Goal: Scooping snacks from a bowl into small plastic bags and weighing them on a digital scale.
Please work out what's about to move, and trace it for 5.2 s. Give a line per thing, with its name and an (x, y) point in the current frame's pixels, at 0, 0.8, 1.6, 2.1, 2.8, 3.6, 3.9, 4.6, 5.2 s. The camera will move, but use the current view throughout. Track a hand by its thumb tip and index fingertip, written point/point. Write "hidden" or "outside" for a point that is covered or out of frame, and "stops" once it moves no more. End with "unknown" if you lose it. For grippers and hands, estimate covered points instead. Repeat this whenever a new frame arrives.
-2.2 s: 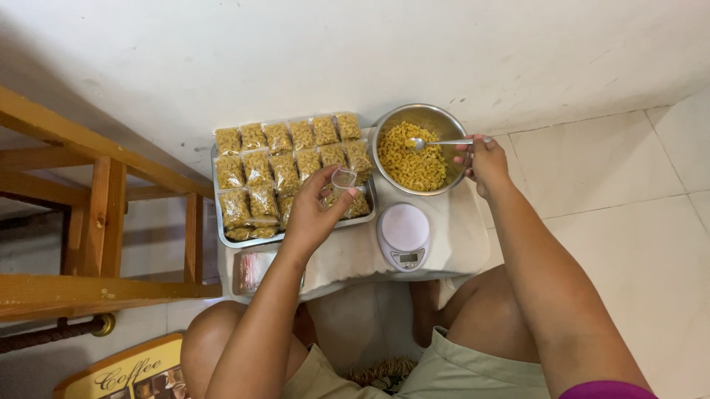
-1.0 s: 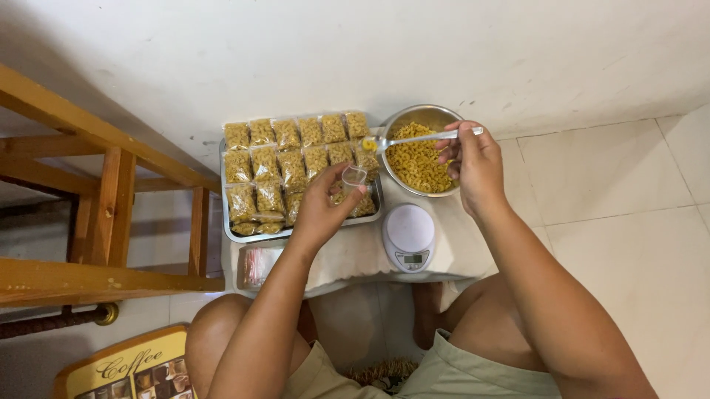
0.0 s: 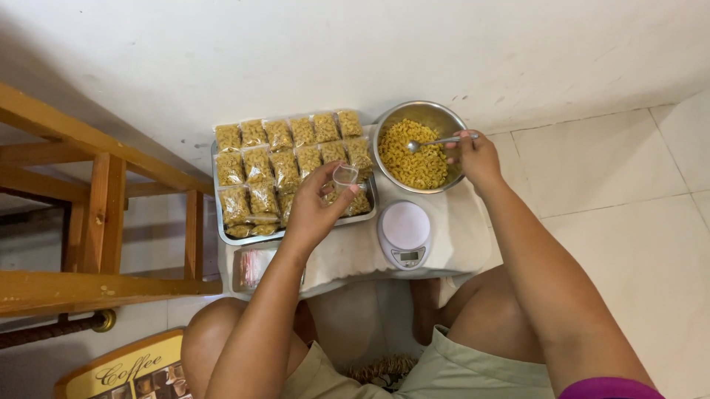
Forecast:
long metal spoon: (442, 141) (446, 143) (445, 139) (421, 126) (412, 133) (441, 142) (445, 140) (435, 122) (412, 137)
right hand: (466, 133)/(454, 136) (479, 137)/(468, 140) (481, 134)/(468, 137) (463, 120)/(448, 120) (452, 129)/(435, 128) (472, 136)/(460, 138) (478, 135)/(465, 137) (476, 118)/(462, 118) (455, 123)/(438, 126)

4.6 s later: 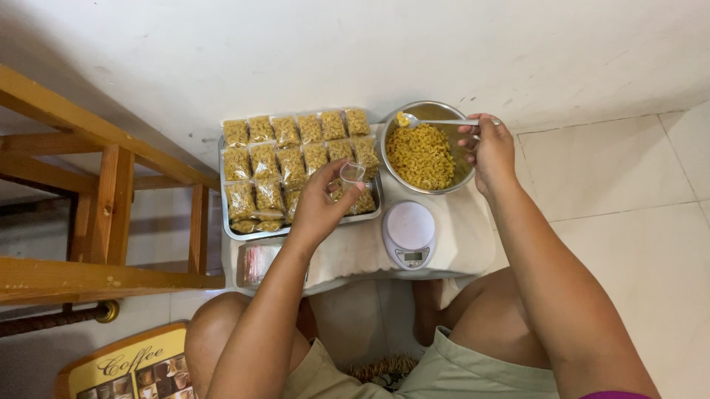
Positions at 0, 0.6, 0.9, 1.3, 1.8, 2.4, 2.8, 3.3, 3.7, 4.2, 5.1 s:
long metal spoon: (444, 122) (420, 136) (405, 149) (443, 121) (446, 141) (452, 142) (453, 144) (454, 141) (436, 126) (415, 141) (445, 142)
right hand: (485, 119)/(471, 119) (465, 124)/(447, 126) (446, 138)/(429, 141) (480, 115)/(463, 116) (470, 140)/(459, 140) (485, 142)/(473, 141) (485, 140)/(473, 141) (487, 137)/(474, 140) (477, 123)/(462, 122) (458, 127)/(441, 131) (469, 135)/(458, 137)

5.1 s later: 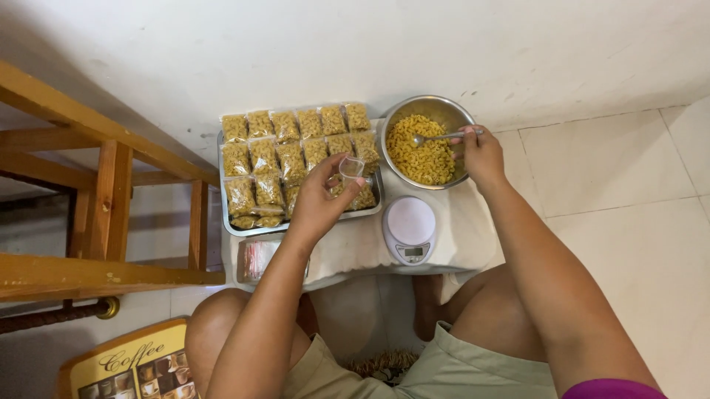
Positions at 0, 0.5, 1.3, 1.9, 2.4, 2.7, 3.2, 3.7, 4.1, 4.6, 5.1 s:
long metal spoon: (446, 136) (451, 137) (435, 124) (412, 141) (440, 120) (446, 136) (450, 139) (451, 136) (439, 122) (417, 130) (416, 132)
right hand: (471, 129)/(459, 132) (484, 133)/(471, 134) (472, 118)/(458, 119) (454, 128)/(437, 131) (477, 113)/(461, 114) (472, 128)/(460, 131) (480, 134)/(469, 135) (484, 132)/(472, 133) (478, 118)/(463, 118) (458, 118)/(443, 119) (453, 127)/(435, 125)

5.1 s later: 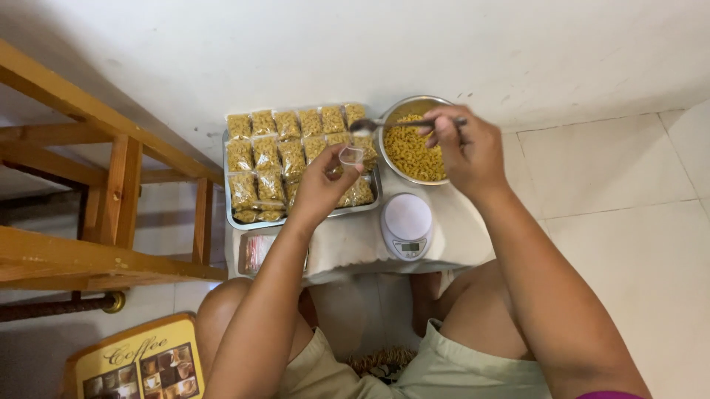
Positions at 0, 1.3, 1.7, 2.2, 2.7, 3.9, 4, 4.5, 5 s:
long metal spoon: (407, 124) (448, 134) (451, 133) (449, 113) (419, 110) (440, 133) (443, 134) (438, 134) (437, 135)
small clear plastic bag: (349, 160) (339, 127) (344, 136) (345, 140) stops
left hand: (361, 170)/(352, 147) (350, 141)/(339, 115) (353, 149)/(346, 122) (352, 153)/(344, 127) (355, 155)/(346, 128) (348, 153)/(340, 132) stops
right hand: (441, 118)/(426, 117) (477, 126)/(465, 130) (484, 125)/(471, 128) (487, 105)/(472, 108) (457, 100)/(441, 102) (467, 128)/(456, 129) stops

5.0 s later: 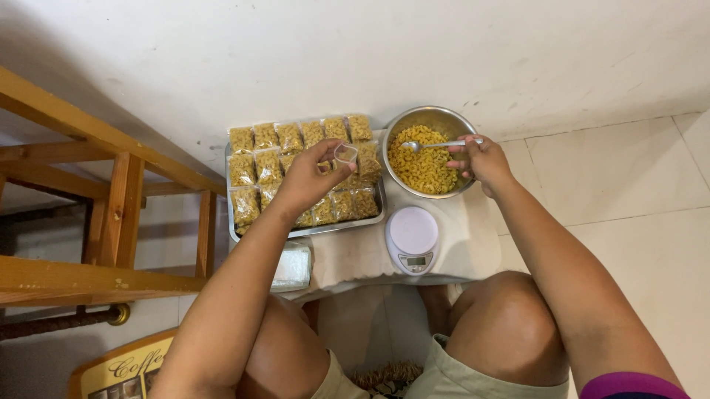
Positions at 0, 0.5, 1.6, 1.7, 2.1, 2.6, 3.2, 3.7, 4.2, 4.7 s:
long metal spoon: (440, 144) (442, 142) (413, 131) (406, 134) (429, 118) (445, 144) (453, 139) (448, 122) (419, 124) (388, 149)
right hand: (469, 138)/(459, 140) (472, 137)/(461, 139) (453, 117)/(438, 119) (446, 120)/(430, 123) (465, 112)/(449, 114) (468, 135)/(456, 138) (486, 132)/(473, 134) (490, 115)/(476, 116) (460, 113)/(444, 116) (419, 145)/(408, 145)

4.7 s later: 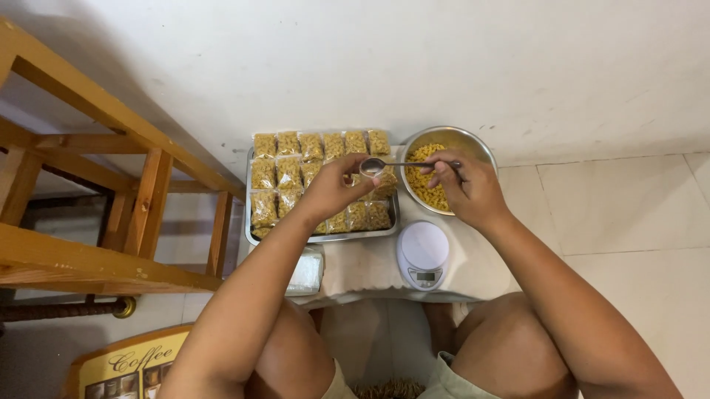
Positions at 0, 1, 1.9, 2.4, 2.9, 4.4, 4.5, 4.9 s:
long metal spoon: (410, 164) (462, 165) (471, 155) (457, 141) (437, 144) (457, 167) stops
right hand: (441, 162)/(430, 162) (488, 159)/(476, 160) (503, 151)/(491, 152) (499, 137)/(485, 137) (471, 143)/(458, 141) (484, 162)/(473, 163) (486, 162)/(475, 163) (491, 157)/(479, 160)

